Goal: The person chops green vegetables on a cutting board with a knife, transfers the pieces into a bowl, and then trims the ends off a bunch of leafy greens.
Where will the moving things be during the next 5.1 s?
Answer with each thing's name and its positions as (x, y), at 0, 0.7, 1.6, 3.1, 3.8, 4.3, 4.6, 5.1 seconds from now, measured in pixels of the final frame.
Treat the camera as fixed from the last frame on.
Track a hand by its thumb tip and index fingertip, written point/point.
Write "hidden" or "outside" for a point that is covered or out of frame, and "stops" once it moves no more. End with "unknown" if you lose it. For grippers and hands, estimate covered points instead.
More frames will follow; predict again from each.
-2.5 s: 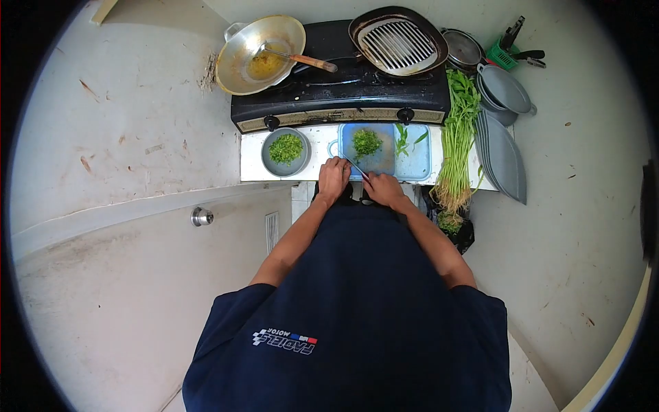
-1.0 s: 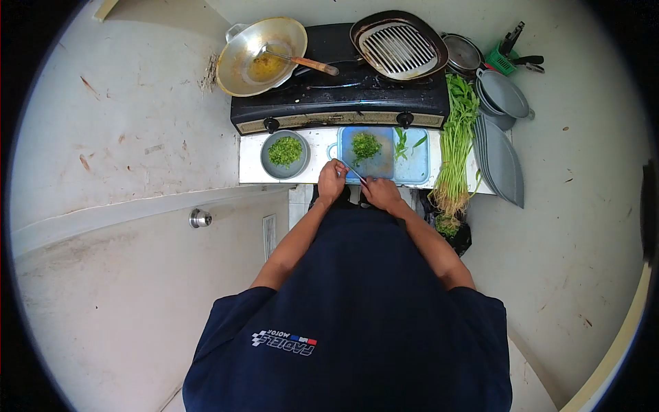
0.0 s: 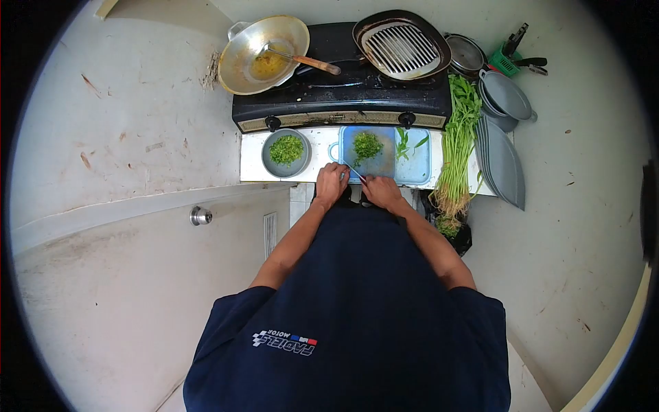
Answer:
right hand: (363, 185)/(372, 184) (365, 185)/(372, 184) (363, 184)/(372, 184) (360, 187)/(368, 185) (361, 187)/(368, 186) (358, 187)/(366, 183) (364, 187)/(372, 183) (374, 177)/(380, 176)

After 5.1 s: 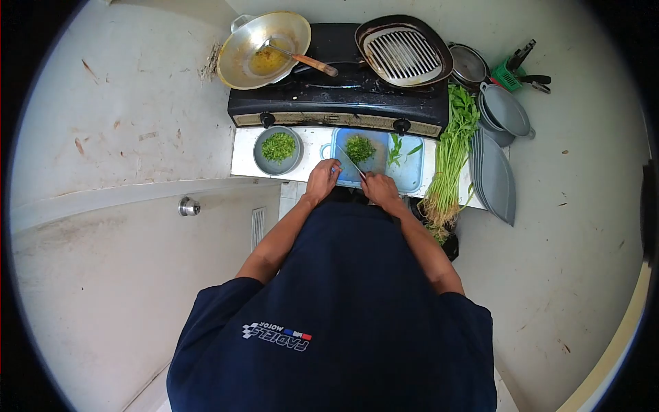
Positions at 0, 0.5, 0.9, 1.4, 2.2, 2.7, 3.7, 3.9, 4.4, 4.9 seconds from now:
right hand: (363, 181)/(370, 181) (359, 185)/(366, 183) (356, 183)/(363, 183) (356, 183)/(364, 185) (350, 184)/(359, 187) stops

